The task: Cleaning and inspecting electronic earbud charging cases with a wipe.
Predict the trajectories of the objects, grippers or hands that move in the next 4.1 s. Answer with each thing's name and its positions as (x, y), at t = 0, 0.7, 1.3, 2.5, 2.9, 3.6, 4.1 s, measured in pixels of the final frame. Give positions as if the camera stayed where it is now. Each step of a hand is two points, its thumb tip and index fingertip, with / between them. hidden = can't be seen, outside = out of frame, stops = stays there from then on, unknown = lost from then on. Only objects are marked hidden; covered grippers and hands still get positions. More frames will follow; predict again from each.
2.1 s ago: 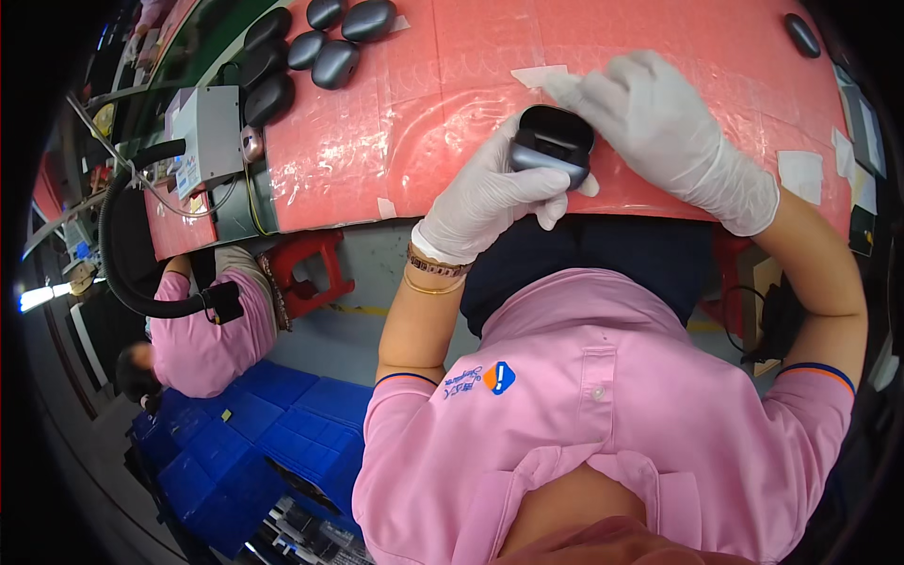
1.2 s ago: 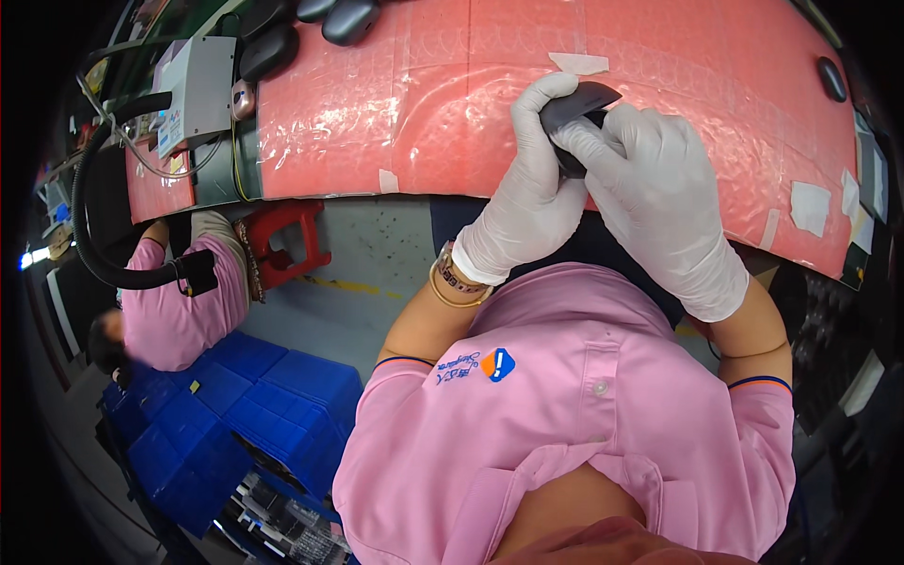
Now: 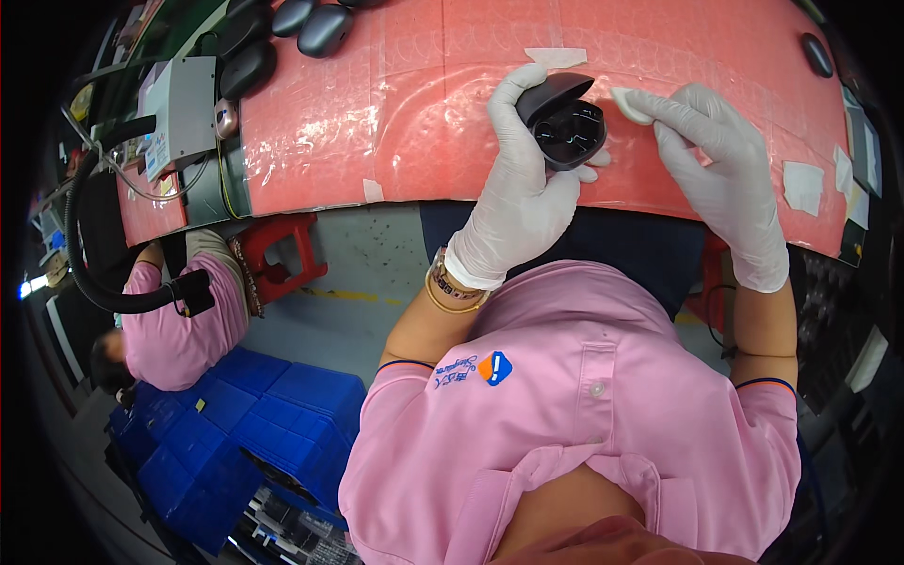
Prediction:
dark gray earbud charging case: (562, 121) (555, 125) (559, 124) (551, 126) (558, 131) (563, 135) (590, 152)
small white wipe: (630, 105) (556, 120) (660, 98) (563, 115) (582, 117) (592, 130) (627, 158)
left hand: (565, 173)/(539, 68) (562, 172)/(543, 73) (559, 175)/(533, 65) (557, 184)/(534, 70) (557, 180)/(542, 77) (567, 186)/(542, 80) (559, 181)/(588, 110)
right hand: (661, 131)/(636, 95) (594, 131)/(571, 117) (692, 117)/(662, 92) (600, 163)/(571, 120) (627, 157)/(587, 112) (639, 159)/(597, 130) (652, 159)/(618, 151)

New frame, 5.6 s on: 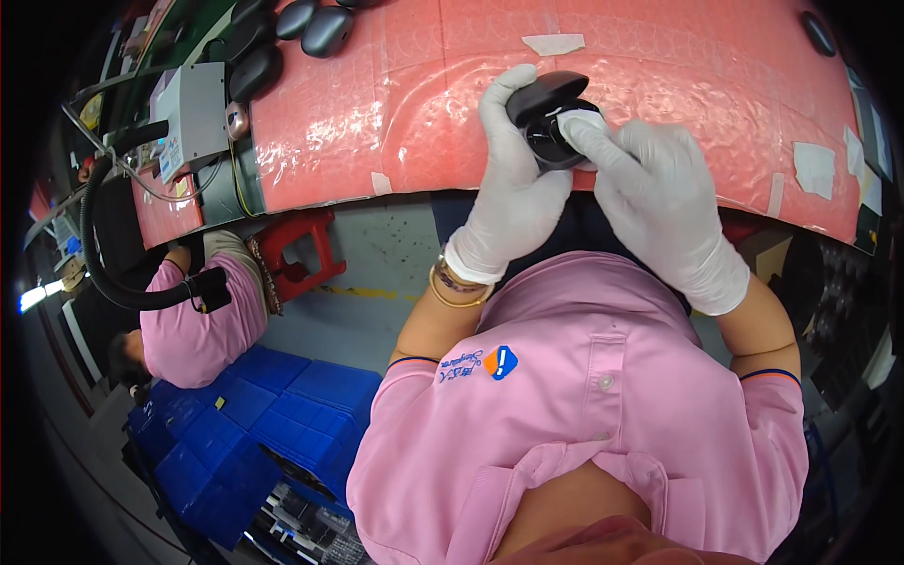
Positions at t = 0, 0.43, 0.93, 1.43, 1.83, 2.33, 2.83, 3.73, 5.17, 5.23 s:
dark gray earbud charging case: (554, 120) (563, 110) (565, 123) (571, 123) (596, 151) (560, 133) (597, 153) (590, 162) hidden hidden
small white wipe: (579, 123) (565, 145) (605, 100) (594, 100) (595, 100) (653, 71) (633, 62) stops
left hand: (569, 178)/(531, 68) (595, 170)/(528, 90) (589, 185)/(535, 72) (529, 128)/(548, 78) (609, 203)/(573, 98) (472, 124)/(588, 116) (596, 200)/(552, 109) (580, 189)/(566, 142) (770, 83)/(790, 55) unknown
right hand: (622, 165)/(582, 122) (580, 196)/(547, 153) (634, 141)/(605, 91) (624, 157)/(594, 108) (634, 161)/(594, 114) (669, 118)/(651, 64) (621, 160)/(596, 101) (616, 183)/(585, 128) unknown

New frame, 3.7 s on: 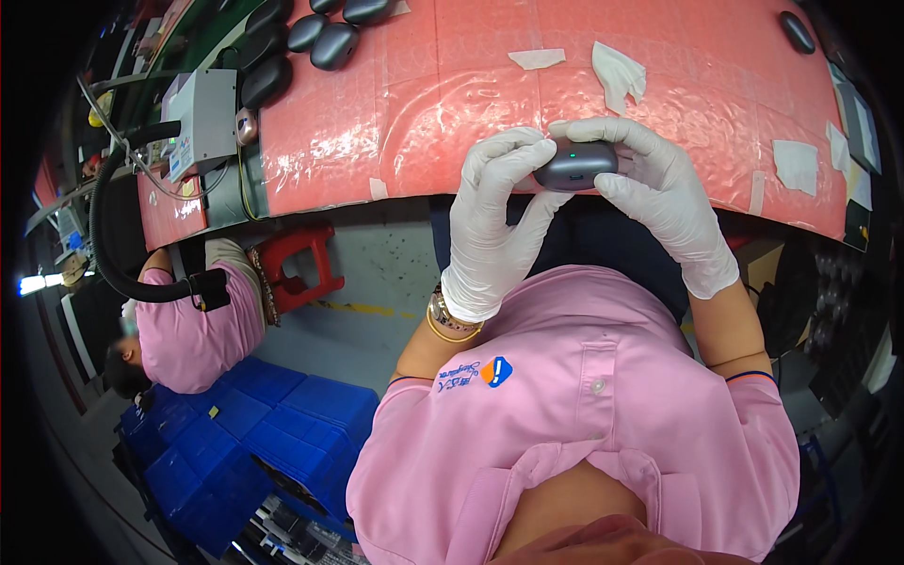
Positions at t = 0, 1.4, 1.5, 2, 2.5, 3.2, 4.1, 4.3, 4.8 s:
dark gray earbud charging case: hidden hidden hidden hidden hidden hidden (436, 126) (480, 190) (536, 226)
left hand: (567, 193)/(552, 146) (752, 89)/(771, 59) unknown

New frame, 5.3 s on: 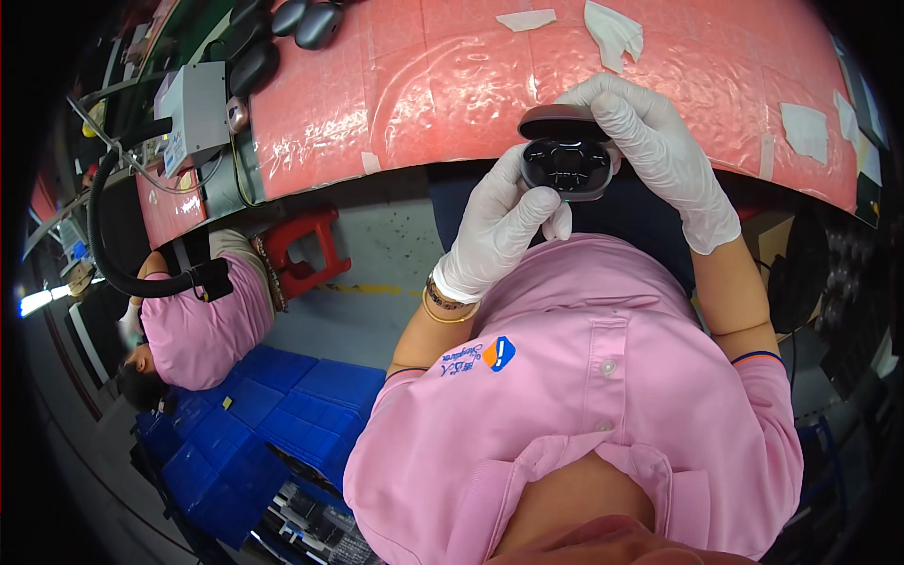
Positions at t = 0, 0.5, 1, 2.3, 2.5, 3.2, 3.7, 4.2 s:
dark gray earbud charging case: (566, 154) (566, 153) (497, 97) (498, 103) (493, 104) (485, 111) (515, 112) (538, 110)
small white wipe: (613, 32) (613, 32) (609, 25) (634, 70) (638, 59) (575, 111) (621, 72) (639, 37)
left hand: (557, 189)/(565, 160) (581, 199)/(529, 94) (550, 156)/(499, 57) (556, 163)/(504, 63) (556, 164)/(504, 63) (554, 177)/(539, 72) (555, 176)/(535, 69) (564, 177)/(536, 63)
right hand: (589, 100)/(558, 118) (590, 93)/(553, 118) (631, 48)/(601, 19) (661, 100)/(633, 63) (661, 89)/(631, 50) (612, 131)/(555, 111) (658, 99)/(618, 68) (667, 60)/(657, 22)

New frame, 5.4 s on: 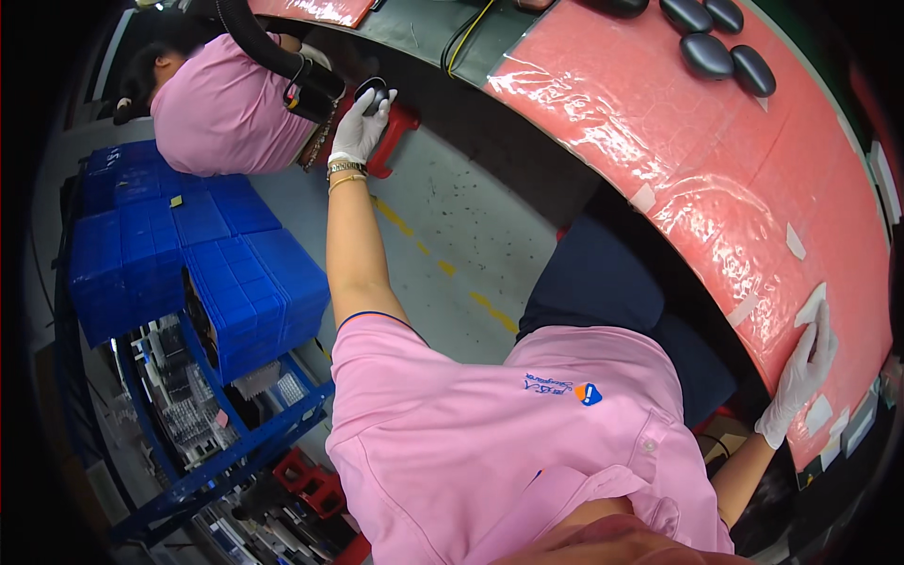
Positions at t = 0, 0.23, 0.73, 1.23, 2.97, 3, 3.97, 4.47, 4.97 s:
dark gray earbud charging case: (371, 96) (369, 102) (723, 256) (774, 304) (780, 242) (779, 243) (775, 253) (774, 249) (778, 269)
small white wipe: (811, 305) (811, 305) (812, 304) (781, 316) hidden hidden (812, 289) (785, 263) (799, 294)
left hand: (365, 95)/(373, 88) (363, 98)/(376, 92) (714, 298)/(738, 221) (775, 335)/(778, 300) (772, 279)/(787, 201) (770, 277)/(784, 201) (763, 279)/(789, 218) (758, 281)/(789, 218) (754, 288)/(799, 246)
right hand: (811, 327)/(822, 304) (809, 326)/(820, 303) (818, 316)/(831, 291) (784, 334)/(776, 313) unknown

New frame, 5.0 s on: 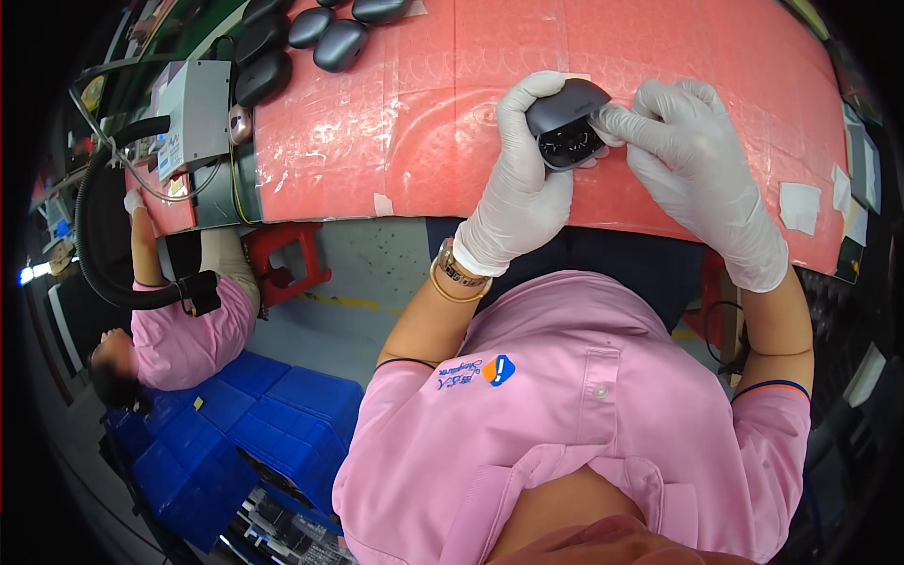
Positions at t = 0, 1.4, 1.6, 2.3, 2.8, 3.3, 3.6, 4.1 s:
dark gray earbud charging case: (568, 123) (563, 121) (589, 131) (561, 148) (575, 149) (578, 123) (553, 140) (561, 140)
small white wipe: (607, 124) (570, 170) (582, 187) (604, 128) (612, 117) (563, 144) (553, 187) (608, 63)
left hand: (571, 162)/(557, 81) (590, 167)/(542, 94) (604, 188)/(563, 111) (577, 216)/(555, 102) (558, 157)/(559, 106) (519, 116)/(596, 145) (495, 109)/(578, 116) (550, 137)/(567, 112)
right hand: (637, 138)/(607, 119) (581, 212)/(560, 158) (597, 202)/(584, 182) (626, 169)/(598, 123) (639, 148)/(605, 105) (585, 186)/(545, 155) (583, 203)/(539, 185) (634, 96)/(611, 46)

